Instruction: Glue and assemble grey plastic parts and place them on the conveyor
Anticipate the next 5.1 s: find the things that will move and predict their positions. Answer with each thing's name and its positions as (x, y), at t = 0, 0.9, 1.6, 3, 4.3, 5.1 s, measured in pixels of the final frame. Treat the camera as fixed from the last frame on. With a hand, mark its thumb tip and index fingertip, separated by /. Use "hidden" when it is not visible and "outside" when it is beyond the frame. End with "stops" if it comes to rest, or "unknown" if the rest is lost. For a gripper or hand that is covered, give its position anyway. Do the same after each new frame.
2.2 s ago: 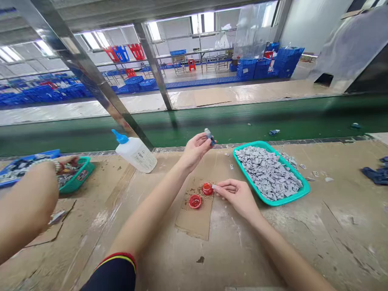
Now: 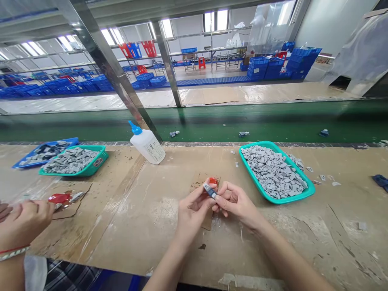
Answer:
blue and grey plastic assembly: (210, 191) (202, 192) (207, 188) (192, 135) (176, 133) (176, 133)
blue and grey plastic assembly: (244, 133) (244, 133) (244, 133) (244, 133) (199, 190) (243, 163)
small grey plastic piece: hidden hidden hidden (221, 180) (210, 191) hidden
left hand: (213, 199)/(210, 181) (206, 192)/(208, 185) (207, 192)/(214, 181) (194, 141)/(193, 135) (205, 194)/(202, 185) (235, 177)/(231, 162)
right hand: (217, 197)/(222, 198) (250, 172)/(249, 173) (270, 176)/(273, 175) (224, 181)/(222, 182) (213, 191)/(213, 192) (261, 166)/(257, 167)

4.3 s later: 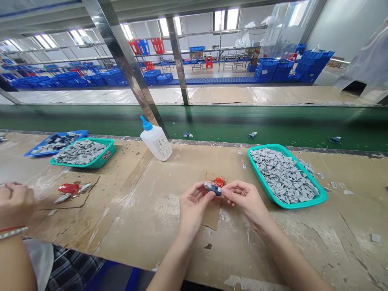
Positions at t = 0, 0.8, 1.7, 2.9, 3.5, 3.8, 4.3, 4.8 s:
blue and grey plastic assembly: (213, 188) (262, 163) (227, 126) (181, 113) stops
blue and grey plastic assembly: (253, 134) (253, 134) hidden (184, 175) (205, 172) (209, 171) (195, 153) (199, 142)
small grey plastic piece: hidden hidden (265, 161) (221, 179) (214, 180) (215, 184) hidden hidden
left hand: (215, 193)/(211, 184) (247, 177)/(242, 162) (227, 131)/(223, 127) (189, 182)/(184, 177) (213, 185)/(205, 179) (216, 189)/(209, 182) (195, 167)/(192, 160) (195, 152)/(194, 147)
right hand: (223, 190)/(223, 191) (273, 167)/(269, 169) (268, 160)/(268, 164) (223, 179)/(223, 182) (217, 178)/(216, 183) (217, 181)/(219, 183) (229, 197)/(230, 194) (227, 199)/(224, 199)

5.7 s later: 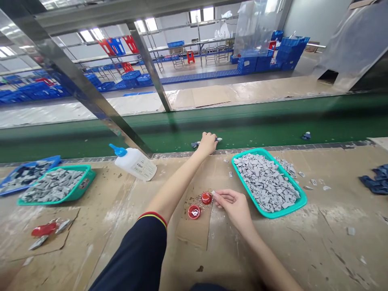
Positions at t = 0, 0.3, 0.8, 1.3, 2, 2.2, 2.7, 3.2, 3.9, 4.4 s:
blue and grey plastic assembly: (217, 140) (193, 158) (170, 211) (189, 214) (216, 205) (217, 198) (217, 196) (201, 199) (184, 195) (177, 200)
small grey plastic piece: (213, 193) (207, 198) (208, 202) (206, 208) (217, 205) hidden hidden hidden hidden hidden
small grey plastic piece: hidden hidden hidden hidden hidden hidden hidden hidden (278, 171) (265, 173)
left hand: (218, 143)/(219, 141) (200, 159)/(199, 156) (187, 205)/(182, 200) (205, 211)/(197, 205) (221, 213)/(214, 195) (210, 200)/(206, 186) (202, 198)/(198, 187) (197, 199)/(193, 188) (186, 198)/(183, 187) (183, 198)/(180, 187)
right hand: (214, 195)/(216, 195) (207, 200)/(209, 200) (210, 203)/(211, 204) (209, 208)/(209, 209) (218, 206)/(220, 207) (239, 187)/(235, 190) (254, 178)/(253, 174) (251, 176)/(252, 175) (276, 173)/(278, 172) (266, 176)/(266, 170)

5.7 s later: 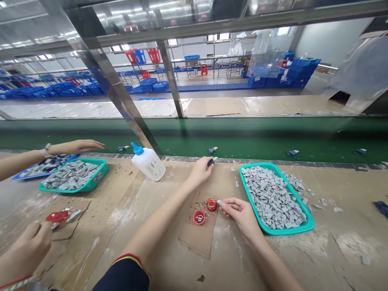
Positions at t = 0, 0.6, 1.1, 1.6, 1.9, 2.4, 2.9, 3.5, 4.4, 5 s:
blue and grey plastic assembly: (212, 162) (196, 156) (196, 156) (196, 156) (196, 156) (196, 156) (196, 156) hidden hidden hidden
blue and grey plastic assembly: (213, 150) (206, 149) (204, 186) (218, 205) (224, 208) (220, 193) (217, 198) (196, 191) (192, 181) (207, 149)
small grey plastic piece: (219, 202) (227, 199) (232, 198) (223, 208) (226, 211) hidden hidden hidden hidden hidden
small grey plastic piece: hidden hidden hidden hidden hidden hidden hidden (224, 204) (214, 204) (216, 202)
left hand: (212, 166)/(215, 158) (209, 147)/(207, 145) (205, 187)/(204, 181) (219, 208)/(215, 197) (226, 212)/(224, 203) (218, 198)/(218, 185) (216, 199)/(219, 192) (195, 195)/(195, 185) (197, 186)/(194, 177) (207, 151)/(209, 145)
right hand: (222, 203)/(221, 204) (230, 200)/(228, 200) (236, 201)/(233, 201) (228, 211)/(225, 211) (229, 213)/(230, 210) (258, 188)/(257, 188) (265, 187)/(265, 188) (228, 202)/(223, 202) (216, 202)/(217, 205) (219, 201)/(219, 205)

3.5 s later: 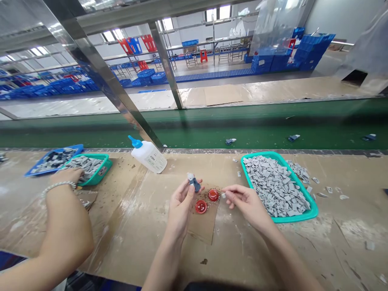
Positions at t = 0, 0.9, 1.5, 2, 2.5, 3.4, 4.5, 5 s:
blue and grey plastic assembly: (194, 183) (190, 172) (207, 141) (193, 140) (172, 140) stops
blue and grey plastic assembly: (230, 141) (230, 141) (230, 141) (218, 147) (215, 157) (234, 192) (217, 137) (207, 136)
blue and grey plastic assembly: (293, 137) (293, 137) (293, 137) (293, 137) (293, 137) (293, 137) hidden (211, 135)
small grey plastic piece: (224, 195) (214, 194) (216, 192) (219, 195) (227, 187) (230, 194) hidden hidden
left hand: (194, 187)/(194, 177) (196, 177)/(193, 168) (207, 142)/(208, 137) (212, 149)/(218, 145) (214, 159)/(212, 154) (232, 200)/(228, 186) (217, 137)/(216, 132) (210, 137)/(214, 136)
right hand: (227, 192)/(222, 193) (215, 192)/(217, 196) (218, 192)/(219, 195) (222, 193)/(221, 195) (231, 188)/(230, 190) (230, 194)/(233, 193) (241, 183)/(236, 179) (216, 192)/(216, 195)

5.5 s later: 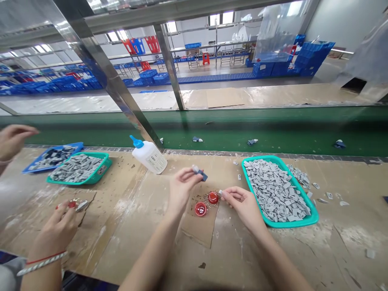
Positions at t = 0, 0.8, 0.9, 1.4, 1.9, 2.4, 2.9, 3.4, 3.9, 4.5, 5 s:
blue and grey plastic assembly: (200, 173) (227, 197) (232, 195) (220, 179) (218, 142) (212, 143) (199, 147) stops
blue and grey plastic assembly: (252, 141) (252, 141) (252, 141) (252, 141) (252, 141) (219, 142) (210, 160) (205, 197) (214, 199) (219, 179) (231, 143)
small grey plastic piece: (221, 192) (224, 203) (225, 202) hidden hidden hidden hidden hidden hidden hidden hidden
small grey plastic piece: hidden hidden hidden hidden (264, 179) (222, 196) (216, 196) (220, 196) (218, 200) hidden hidden
left hand: (203, 175)/(199, 169) (224, 206)/(220, 193) (227, 208)/(222, 191) (210, 184)/(210, 175) (214, 147)/(216, 138) (216, 141)/(214, 139) (206, 164)/(205, 156) (208, 200)/(200, 192) (219, 205)/(209, 198) (209, 184)/(208, 173) (219, 149)/(223, 143)
right hand: (223, 192)/(223, 195) (224, 202)/(230, 201) (225, 202)/(231, 201) (262, 186)/(265, 184) (264, 179)/(263, 181) (224, 196)/(224, 199) (216, 195)/(217, 200) (223, 197)/(222, 200) (221, 200)/(223, 202) (255, 183)/(255, 179) (262, 182)/(262, 183)

